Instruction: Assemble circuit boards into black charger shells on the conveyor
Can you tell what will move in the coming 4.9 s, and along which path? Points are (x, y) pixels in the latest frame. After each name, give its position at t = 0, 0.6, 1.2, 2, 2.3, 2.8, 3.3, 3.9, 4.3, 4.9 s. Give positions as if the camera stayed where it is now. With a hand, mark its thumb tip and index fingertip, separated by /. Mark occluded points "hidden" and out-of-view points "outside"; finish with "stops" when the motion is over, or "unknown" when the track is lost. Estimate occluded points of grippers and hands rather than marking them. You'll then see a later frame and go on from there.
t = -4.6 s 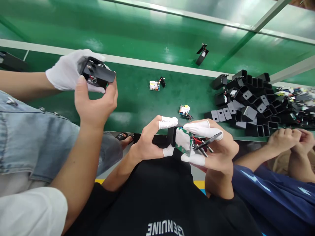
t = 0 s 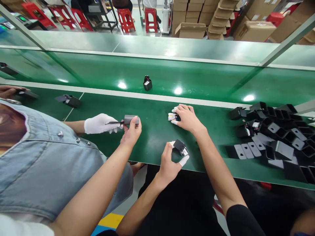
black charger shell: (177, 147) (178, 150) (177, 150) (178, 151) (177, 151) (180, 151) (186, 172) (190, 176) (190, 180) (189, 178)
circuit board with black plug cap: (183, 149) (183, 150) (182, 150) (183, 151) (183, 151) (181, 149) (196, 173) (213, 188) (205, 189) (199, 185)
left hand: (187, 155)/(180, 145) (187, 155)/(179, 145) (188, 156)/(180, 145) (187, 157)/(179, 146) (187, 158)/(178, 147) (189, 160)/(179, 148) (195, 188)/(188, 159) (194, 194)/(186, 162) (196, 198)/(193, 167) (197, 199)/(193, 166)
right hand: (174, 119)/(172, 115) (173, 117)/(171, 115) (174, 116)/(172, 111) (172, 122)/(171, 119) (171, 124)/(171, 120) (197, 134)/(194, 125) (192, 191)/(193, 167) (219, 211)/(217, 174) (207, 216)/(208, 181) (196, 202)/(200, 177)

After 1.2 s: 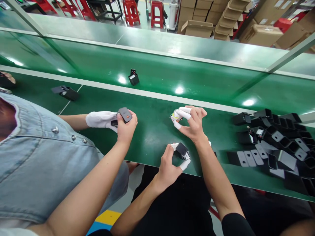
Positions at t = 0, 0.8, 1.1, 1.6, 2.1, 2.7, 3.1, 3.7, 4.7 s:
black charger shell: (179, 153) (179, 154) (179, 154) (182, 154) (188, 179) (193, 184) (194, 189) (192, 187) (190, 178)
circuit board with black plug cap: (184, 153) (185, 155) (184, 155) (183, 152) (199, 181) (220, 201) (212, 202) (204, 196) (192, 174)
left hand: (190, 160)/(183, 148) (188, 161)/(181, 149) (189, 162)/(180, 150) (190, 164)/(181, 151) (196, 196)/(192, 165) (196, 204)/(190, 169) (198, 207)/(198, 176) (200, 209)/(198, 174) (197, 196)/(190, 166)
right hand: (177, 118)/(177, 112) (175, 123)/(174, 120) (173, 125)/(174, 121) (202, 139)/(200, 129) (194, 199)/(196, 174) (226, 228)/(225, 187) (213, 233)/(216, 194) (200, 213)/(206, 189) (194, 197)/(200, 184)

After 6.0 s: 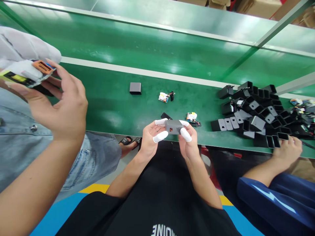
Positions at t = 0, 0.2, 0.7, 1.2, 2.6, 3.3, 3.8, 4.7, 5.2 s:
black charger shell: (174, 127) (174, 127) (175, 134) (174, 139) (173, 147) (174, 147) (170, 143) (162, 134) (169, 133)
left hand: (170, 133)/(166, 120) (172, 134)/(167, 120) (171, 147)/(168, 127) (167, 157)/(167, 134) (164, 168)/(167, 139) (169, 163)/(168, 143) (84, 85)/(97, 83) (71, 89)/(92, 83) unknown
right hand: (179, 128)/(179, 123) (180, 128)/(180, 122) (177, 139)/(180, 128) (177, 143)/(178, 133) (176, 151)/(178, 140) (177, 151)/(178, 139) (175, 144)/(177, 135) (170, 138)/(172, 127) (172, 138)/(173, 128)

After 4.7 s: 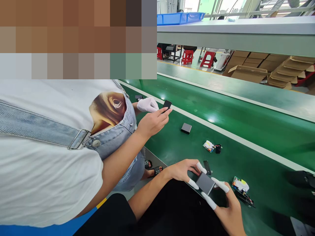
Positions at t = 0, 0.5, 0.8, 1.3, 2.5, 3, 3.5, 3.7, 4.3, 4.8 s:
black charger shell: (205, 183) (207, 185) (206, 186) (218, 179) (234, 223) (222, 196) (222, 190) (223, 192) (223, 197) (219, 181)
right hand: (208, 193)/(213, 180) (209, 195)/(214, 182) (207, 194)/(213, 181) (218, 187)/(221, 181) outside/(242, 235) (222, 216)/(231, 196) (227, 193)/(229, 196) (230, 196)/(231, 200) (230, 201)/(230, 204) (223, 187)/(215, 186)

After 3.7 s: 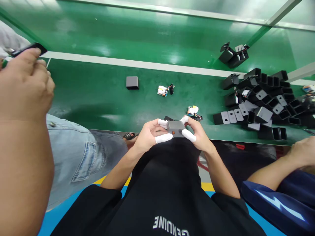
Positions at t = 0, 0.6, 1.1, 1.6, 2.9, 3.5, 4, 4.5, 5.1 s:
black charger shell: (176, 129) (176, 132) (170, 123) (168, 125) (164, 115) (165, 114) (168, 116) (174, 115) (175, 117)
circuit board with black plug cap: hidden hidden hidden hidden (165, 110) (169, 109) (171, 114) (177, 115) (177, 116)
left hand: (173, 140)/(170, 125) (176, 143)/(168, 131) (165, 116)/(167, 114) (163, 119)/(166, 111) (165, 118)/(165, 116) (166, 118)/(164, 112) (169, 121)/(165, 111) (169, 120)/(170, 110) (173, 120)/(172, 114)
right hand: (179, 130)/(183, 130) (179, 134)/(183, 133) (174, 126)/(171, 127) (169, 131)/(167, 127) (170, 131)/(172, 125) (176, 123)/(178, 115) (173, 117)/(169, 111) (180, 116)/(179, 110) (181, 114)/(182, 118)

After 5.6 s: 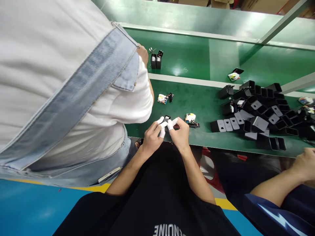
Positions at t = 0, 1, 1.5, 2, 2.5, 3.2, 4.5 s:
black charger shell: (167, 122) (167, 121) (166, 121) (164, 121) (165, 122) (161, 122) (158, 118)
circuit board with black plug cap: (167, 120) (167, 120) (167, 120) (163, 120) (162, 120) (160, 119) (159, 116)
left hand: (163, 129)/(167, 126) (165, 126)/(165, 126) (163, 126)/(162, 126) (160, 122)/(150, 116) (154, 115)/(152, 113) (163, 123)/(157, 117) (158, 122)/(157, 121)
right hand: (169, 121)/(172, 129) (170, 124)/(169, 117) (167, 126)/(167, 115) (165, 126)/(165, 118) (166, 126)/(165, 118) (165, 127)/(164, 120) (161, 127)/(160, 122)

